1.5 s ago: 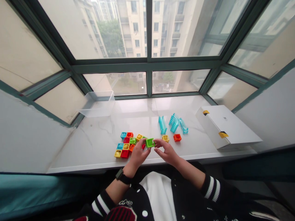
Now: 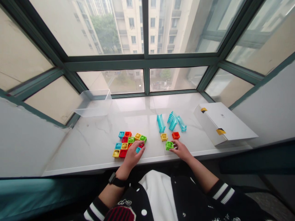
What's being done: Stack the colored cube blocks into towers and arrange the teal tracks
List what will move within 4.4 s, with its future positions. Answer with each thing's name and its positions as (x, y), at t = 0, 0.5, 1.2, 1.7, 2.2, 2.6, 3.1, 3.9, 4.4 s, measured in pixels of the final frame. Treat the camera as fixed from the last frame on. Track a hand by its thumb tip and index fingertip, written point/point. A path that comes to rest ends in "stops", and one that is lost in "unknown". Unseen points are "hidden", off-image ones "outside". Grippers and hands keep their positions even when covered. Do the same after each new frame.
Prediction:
left hand: (144, 147)/(144, 143) (133, 149)/(134, 146) (135, 150)/(136, 147) (135, 151)/(136, 148) (135, 151)/(135, 148) (133, 150)/(134, 148) (132, 150)/(133, 148) (129, 150)/(131, 148) (126, 149)/(128, 147)
right hand: (170, 149)/(170, 143) (169, 151)/(167, 144) (169, 152)/(167, 144) (170, 152)/(167, 144) (170, 150)/(168, 142) (166, 139)/(162, 134) (167, 139)/(162, 135) (178, 133)/(173, 131) (178, 136)/(174, 134)

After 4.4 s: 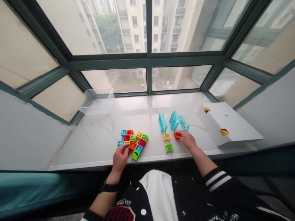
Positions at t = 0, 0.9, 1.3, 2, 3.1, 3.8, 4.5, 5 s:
green cube block: (135, 156) (135, 156) (145, 150) (148, 150) (150, 145) (163, 141) (173, 145) (172, 146)
left hand: (128, 148)/(130, 145) (133, 156)/(139, 147) (146, 152)/(146, 143) (147, 155)/(146, 143) (148, 144)/(148, 140) (164, 147)/(161, 138) (167, 152)/(167, 141) (167, 152)/(167, 145)
right hand: (180, 136)/(176, 133) (163, 141)/(159, 140) (151, 155)/(147, 149) (154, 151)/(153, 151) (157, 149)/(155, 138) (165, 146)/(164, 134) (173, 150)/(171, 141) (172, 150)/(171, 142)

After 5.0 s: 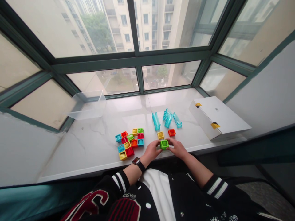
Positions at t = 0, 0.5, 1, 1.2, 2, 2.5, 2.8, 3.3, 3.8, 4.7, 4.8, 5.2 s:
blue cube block: (141, 142) (141, 142) (141, 142) (141, 142) (141, 142) (143, 146) (142, 149) (148, 138) (147, 140) (147, 137) (150, 138) (176, 131)
left hand: (162, 150)/(162, 143) (163, 150)/(163, 144) (156, 148)/(155, 141) (141, 144)/(141, 140) (142, 146)/(141, 147) (140, 146)/(143, 140) (139, 145)/(143, 140) (138, 142)/(141, 140) (148, 148)/(144, 135) (148, 143)/(145, 136) (151, 143)/(148, 135) (144, 141)/(143, 134)
right hand: (167, 148)/(165, 141) (167, 149)/(165, 141) (167, 149)/(165, 142) (168, 150)/(164, 141) (148, 146)/(144, 140) (144, 148)/(142, 147) (146, 150)/(145, 151) (152, 141)/(154, 141) (151, 142)/(154, 138) (150, 145)/(150, 131) (151, 144)/(151, 131) (174, 135)/(177, 124)

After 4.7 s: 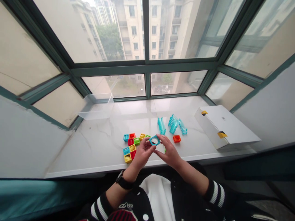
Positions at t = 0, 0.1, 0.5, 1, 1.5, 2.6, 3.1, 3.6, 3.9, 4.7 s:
blue cube block: (154, 141) (157, 142) (182, 137) (181, 149) stops
left hand: (155, 146)/(151, 139) (158, 147)/(154, 139) (151, 145)/(149, 138) (133, 146)/(132, 143) (133, 147)/(133, 144) (129, 149)/(129, 146) (130, 151)/(129, 148) (130, 159)/(130, 152) (128, 161)/(130, 159) (128, 159)/(129, 158)
right hand: (156, 149)/(157, 135) (158, 148)/(158, 135) (180, 141)/(183, 130) (180, 152)/(180, 143) (180, 154)/(179, 147) (176, 140)/(175, 136) (176, 139)/(176, 135) (162, 140)/(157, 137) (145, 156)/(140, 150) (142, 166)/(137, 156)

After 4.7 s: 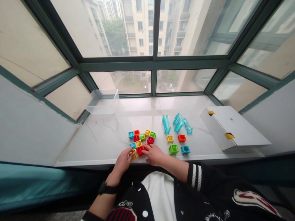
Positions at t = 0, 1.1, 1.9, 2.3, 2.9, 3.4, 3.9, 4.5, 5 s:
yellow cube block: (135, 155) (153, 142) (171, 136) (178, 133) (171, 135) stops
left hand: (133, 153)/(134, 153) (149, 138)/(150, 137) (169, 141)/(170, 131) (168, 143)/(166, 133) (169, 142)/(169, 136) stops
right hand: (146, 161)/(141, 152) (156, 145)/(154, 136) (175, 139)/(171, 131) (180, 136)/(177, 130) (174, 138)/(171, 131) (173, 139)/(169, 133) stops

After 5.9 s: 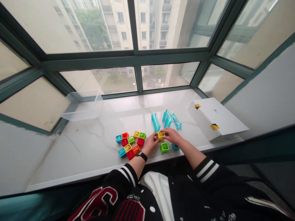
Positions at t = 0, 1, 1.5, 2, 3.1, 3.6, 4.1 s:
blue cube block: (122, 152) (122, 152) (122, 152) (123, 153) (125, 152) (120, 155) (144, 143)
left hand: (160, 140)/(160, 135) (158, 141)/(156, 132) (124, 149)/(123, 146) (122, 152)/(121, 149) (122, 156)/(126, 148) (118, 156)/(120, 146) (142, 149)/(137, 137)
right hand: (164, 137)/(159, 132) (163, 137)/(159, 131) (164, 137)/(159, 132) (164, 137)/(159, 131) (173, 131)/(169, 128) (174, 133)/(170, 130) (149, 149)/(147, 133)

